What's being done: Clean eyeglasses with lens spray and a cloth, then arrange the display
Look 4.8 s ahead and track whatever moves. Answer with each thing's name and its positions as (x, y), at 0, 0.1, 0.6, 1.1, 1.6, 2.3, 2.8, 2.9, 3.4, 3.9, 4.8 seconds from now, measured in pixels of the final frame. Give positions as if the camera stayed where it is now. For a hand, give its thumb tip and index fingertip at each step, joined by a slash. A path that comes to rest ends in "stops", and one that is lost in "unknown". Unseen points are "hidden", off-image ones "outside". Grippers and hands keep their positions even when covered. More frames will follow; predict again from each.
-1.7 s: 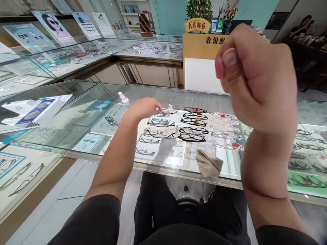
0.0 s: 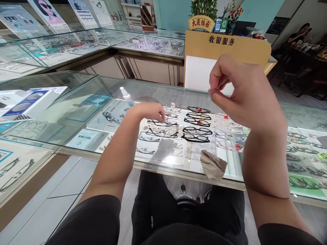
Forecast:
black half-rim eyeglasses: (163, 122) (165, 119) (190, 87) (211, 107) (212, 113) (211, 113) (210, 109) (210, 109) (210, 109) (210, 113) (212, 114)
left hand: (161, 123)/(161, 123) (164, 120)/(162, 120) (193, 91)/(186, 95) (214, 110)/(207, 111) (212, 115)/(208, 116) (213, 114)/(209, 116) (212, 111)/(206, 113) (212, 110)/(206, 113) (211, 110)/(206, 112) (213, 113)/(206, 116) (213, 116)/(208, 118)
right hand: (213, 93)/(219, 91) (216, 93)/(219, 92) (217, 105)/(229, 105) (220, 116)/(232, 114) (213, 118)/(227, 118) (218, 119)/(230, 119) (223, 116)/(235, 116) (225, 114)/(238, 115) (237, 109)/(252, 112) (243, 105)/(254, 111) (213, 113)/(221, 111)

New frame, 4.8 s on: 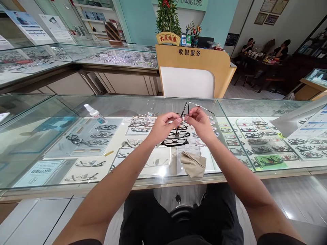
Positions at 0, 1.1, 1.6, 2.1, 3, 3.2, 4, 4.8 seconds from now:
black half-rim eyeglasses: (183, 117) (164, 106) (166, 106) (181, 116) (208, 100) (205, 103) (185, 116) (196, 108)
small white spray bottle: (94, 114) (94, 114) (94, 114) (94, 114) (97, 97) (142, 102) (166, 117) (172, 121)
left hand: (183, 119)/(181, 122) (165, 105)/(163, 109) (168, 107)/(167, 110) (178, 115)/(181, 118) (114, 92)/(112, 91) (145, 99)/(147, 101) (165, 108)/(171, 120) (177, 117)/(175, 127)
right hand: (182, 117)/(190, 114) (189, 113)/(196, 114) (187, 125)/(191, 119) (178, 125)/(177, 121) (204, 106)/(199, 108) (202, 106)/(195, 110) (184, 119)/(177, 123) (195, 109)/(188, 114)

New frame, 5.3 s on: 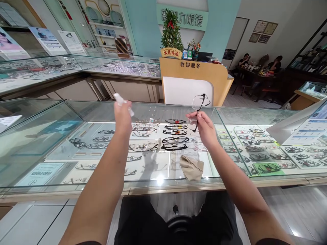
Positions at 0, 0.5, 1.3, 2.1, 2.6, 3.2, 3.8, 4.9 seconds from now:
black half-rim eyeglasses: (198, 112) (197, 112) (202, 109) (202, 109) (191, 118) (180, 129) (198, 112) (185, 124)
small white spray bottle: (124, 105) (105, 120) hidden (108, 121) stops
beige cleaning cloth: (192, 167) (192, 167) (192, 167) (188, 151) (172, 142) (172, 144) (180, 130) (168, 120)
left hand: (129, 103)/(128, 104) (122, 107)/(118, 107) (125, 109)/(113, 103) (190, 135)/(184, 139) (183, 126)/(172, 134) (181, 124)/(177, 128) (180, 127)/(180, 129) (167, 113)/(169, 116)
right hand: (197, 114)/(191, 117) (198, 114)/(192, 117) (203, 110)/(196, 115) (204, 109)/(196, 114) (194, 120)/(188, 127) (182, 132)/(178, 140) (199, 113)/(194, 119) (186, 125)/(182, 133)

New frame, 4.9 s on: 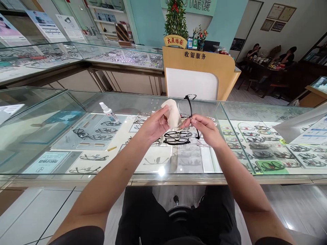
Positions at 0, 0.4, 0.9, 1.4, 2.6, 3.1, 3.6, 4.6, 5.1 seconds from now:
black half-rim eyeglasses: (190, 118) (189, 118) (186, 119) (184, 122) (181, 123) (182, 122) (179, 125) (183, 122) (190, 130)
beige cleaning cloth: (172, 113) (173, 110) (173, 112) (176, 116) (176, 115) (175, 118) (173, 119) (175, 116) (171, 132)
left hand: (170, 105)/(173, 109) (173, 119)/(173, 104) (177, 117)/(172, 106) (179, 117)/(170, 112) (184, 120)/(179, 119) (176, 112)/(176, 118) (178, 112)/(175, 123) (171, 107)/(177, 115) (174, 111)/(172, 122)
right hand: (191, 119)/(186, 128) (191, 119)/(184, 129) (186, 121)/(181, 131) (184, 124)/(177, 134) (180, 124)/(176, 135) (181, 123)/(179, 132) (179, 126)/(177, 135) (184, 121)/(181, 127) (196, 128)/(194, 134)

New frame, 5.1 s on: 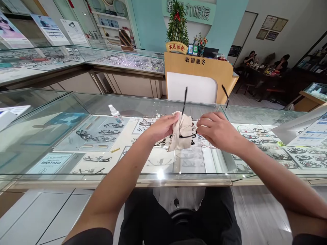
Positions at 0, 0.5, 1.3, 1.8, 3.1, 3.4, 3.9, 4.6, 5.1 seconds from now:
black half-rim eyeglasses: (196, 131) (192, 130) (191, 127) (190, 128) (189, 108) (190, 108) (190, 109) (186, 113) (191, 110)
beige cleaning cloth: (180, 132) (183, 144) (180, 142) (177, 143) (180, 125) (181, 125) (183, 128) (180, 131) (183, 127)
left hand: (181, 113)/(179, 124) (190, 135)/(181, 136) (191, 126)/(188, 136) (193, 129)/(186, 135) (177, 109)/(182, 114) (179, 111)/(181, 113) (184, 114)/(185, 120) (188, 118)/(186, 123) (193, 124)/(191, 120)
right hand: (202, 129)/(200, 135) (200, 131)/(193, 138) (197, 126)/(191, 133) (197, 129)/(190, 135) (190, 109)/(186, 112) (191, 109)/(187, 113) (191, 109)/(187, 112) (185, 113)/(180, 115) (190, 110)/(185, 111)

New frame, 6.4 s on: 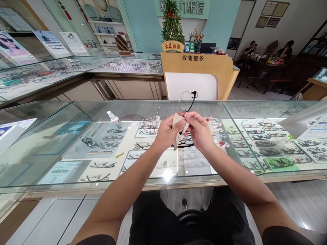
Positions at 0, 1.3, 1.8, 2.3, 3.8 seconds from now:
black half-rim eyeglasses: (185, 112) (190, 111) (213, 97) (220, 95) (190, 54)
beige cleaning cloth: (178, 127) (180, 129) (188, 128) (204, 158) (207, 165)
left hand: (187, 120)/(186, 119) (184, 117)/(185, 123) (191, 124)/(189, 126) (209, 153)/(207, 149) (186, 75)/(156, 48)
right hand: (185, 115)/(184, 120) (189, 111)/(189, 114) (215, 98)/(212, 100) (224, 94)/(221, 101) (204, 81)/(229, 42)

